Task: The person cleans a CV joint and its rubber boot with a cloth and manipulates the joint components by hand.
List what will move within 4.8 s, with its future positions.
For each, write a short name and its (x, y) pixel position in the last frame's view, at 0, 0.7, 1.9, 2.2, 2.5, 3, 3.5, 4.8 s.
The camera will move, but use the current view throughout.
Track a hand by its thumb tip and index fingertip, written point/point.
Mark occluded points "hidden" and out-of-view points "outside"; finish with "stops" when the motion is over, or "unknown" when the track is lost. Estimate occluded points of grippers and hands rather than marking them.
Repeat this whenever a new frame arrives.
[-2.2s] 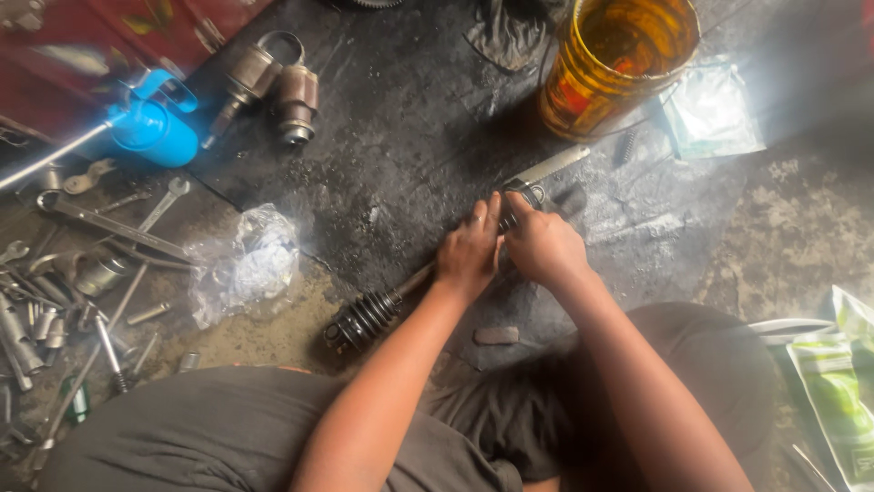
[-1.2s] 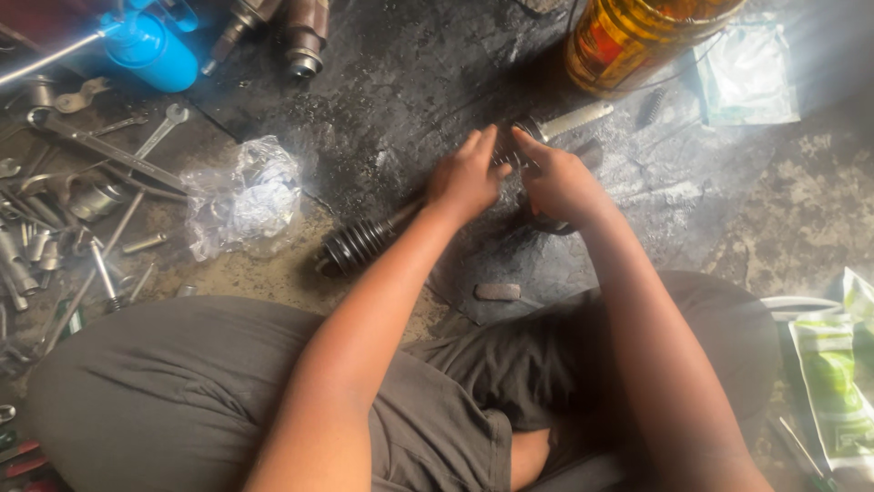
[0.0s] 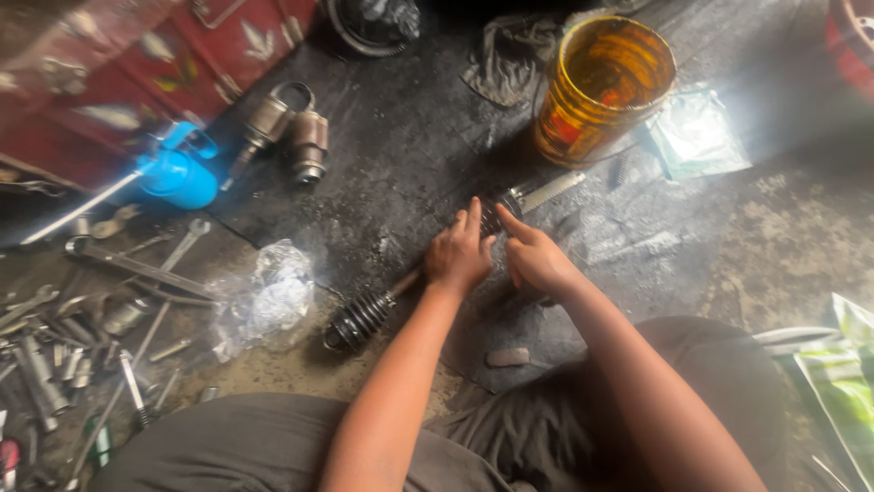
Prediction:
CV axle shaft with black rubber boots: (421, 273) (423, 273) (430, 271) (436, 273) stops
left hand: (491, 237)/(472, 194) (487, 242)/(488, 203) (509, 219)/(475, 189) (524, 226)/(490, 194) (528, 240)/(500, 194) (529, 242)/(502, 210) (511, 240)/(501, 215) (521, 247)/(498, 203)
right hand: (512, 245)/(498, 205) (513, 236)/(503, 206) (577, 194)/(579, 162) (548, 211)/(537, 201) (525, 202)/(527, 193) (516, 207)/(516, 194) (524, 230)/(511, 220) (522, 215)/(517, 214)

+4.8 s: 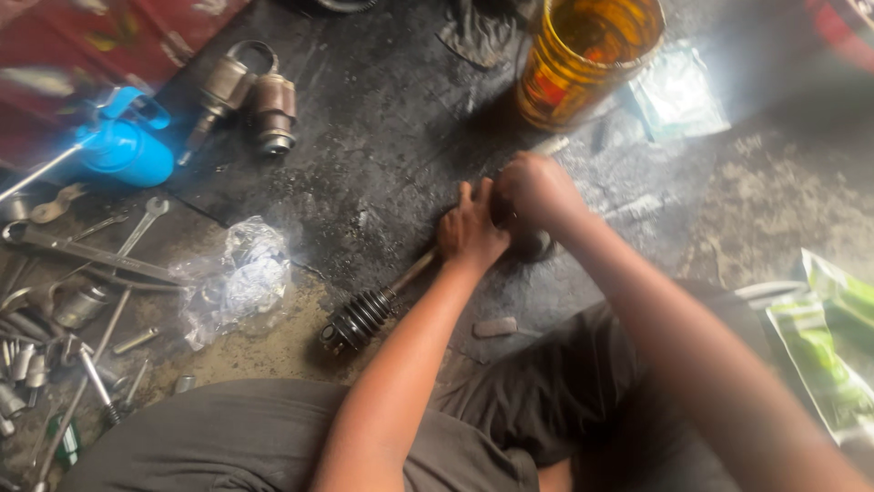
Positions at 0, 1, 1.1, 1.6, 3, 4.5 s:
left hand: (511, 226)/(486, 181) (492, 217)/(477, 191) (491, 215)/(480, 192) (497, 222)/(477, 187) (481, 219)/(481, 197) (487, 181)/(473, 179)
right hand: (512, 193)/(506, 192) (504, 200)/(496, 198) (507, 211)/(497, 200) (517, 208)/(510, 199) (483, 178)/(484, 178) (550, 174)/(552, 173)

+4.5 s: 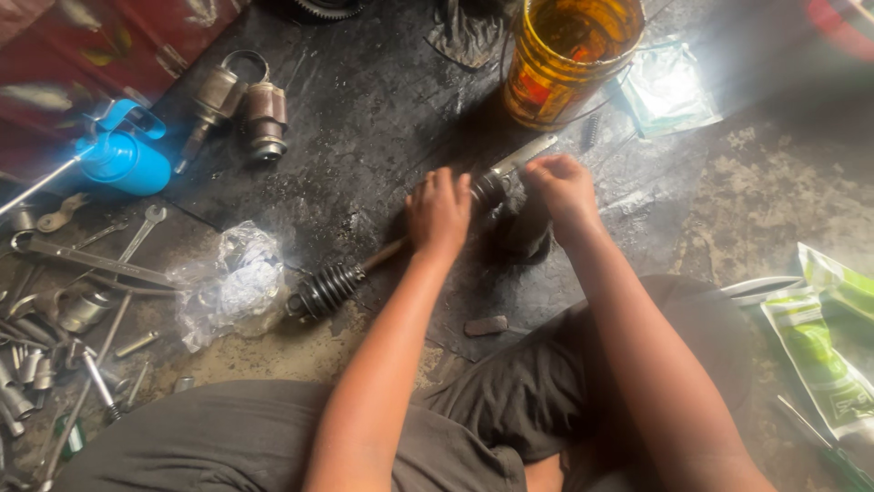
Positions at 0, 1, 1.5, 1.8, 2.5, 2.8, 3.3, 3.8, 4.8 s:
left hand: (467, 175)/(454, 173) (452, 173)/(450, 174) (457, 176)/(450, 174) (460, 176)/(451, 177) (470, 194)/(456, 168) (481, 206)/(459, 168) (478, 207)/(456, 161) stops
right hand: (529, 167)/(532, 166) (474, 200)/(474, 163) (505, 162)/(504, 158) (541, 141)/(536, 149) (475, 182)/(472, 183) (475, 178)/(474, 176) (482, 178)/(480, 179) (485, 193)/(482, 182) (474, 177)/(461, 169)

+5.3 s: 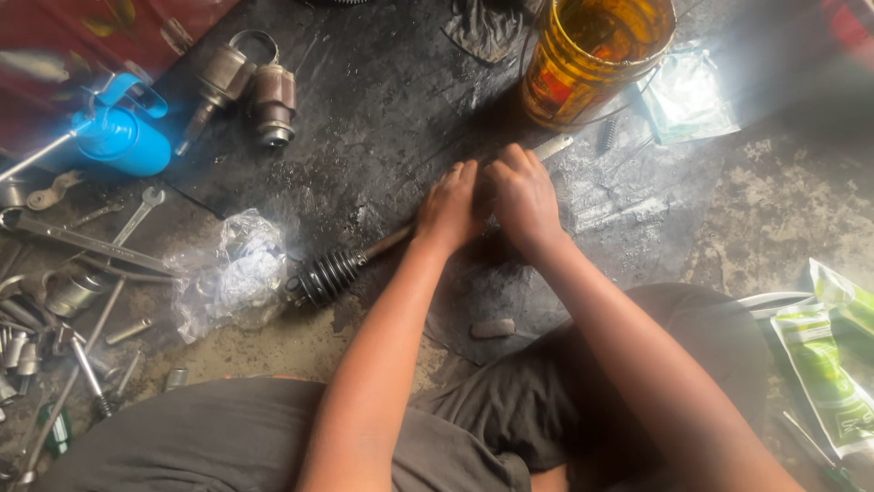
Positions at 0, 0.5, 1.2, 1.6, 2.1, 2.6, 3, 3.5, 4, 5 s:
CV axle shaft with black rubber boots: (402, 235) (403, 238) (399, 240) (400, 238) (390, 235) (405, 222) (405, 221) (392, 217) stops
left hand: (490, 202)/(475, 163) (487, 205)/(477, 168) (483, 209)/(476, 172) (483, 210)/(473, 172) (486, 191)/(468, 161) (476, 163)/(465, 165) (472, 158)/(467, 169) (465, 155)/(463, 178) (467, 162)/(464, 181) (462, 162)/(461, 182)
right hand: (501, 192)/(489, 176) (502, 197)/(499, 188) (484, 163)/(480, 167) (489, 176)/(487, 178) (503, 198)/(493, 198) (503, 186)/(498, 180) (505, 188)/(493, 174) (504, 192)/(492, 188) (503, 197)/(492, 192) (497, 192)/(495, 187)

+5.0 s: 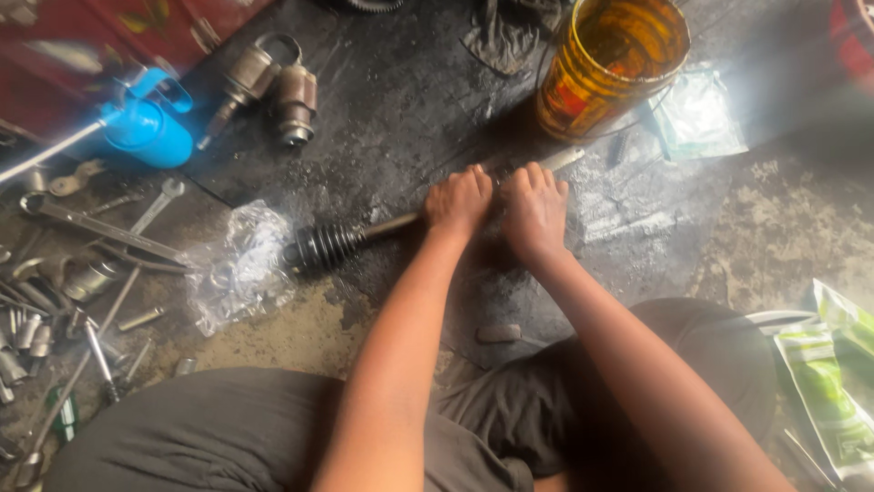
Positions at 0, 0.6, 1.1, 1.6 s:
left hand: (478, 167)/(475, 186) (480, 169)/(475, 178) (480, 171)/(474, 181) (480, 165)/(467, 166)
right hand: (511, 195)/(509, 190) (515, 192)/(512, 188) (508, 178)/(505, 173) (500, 216)/(496, 179)

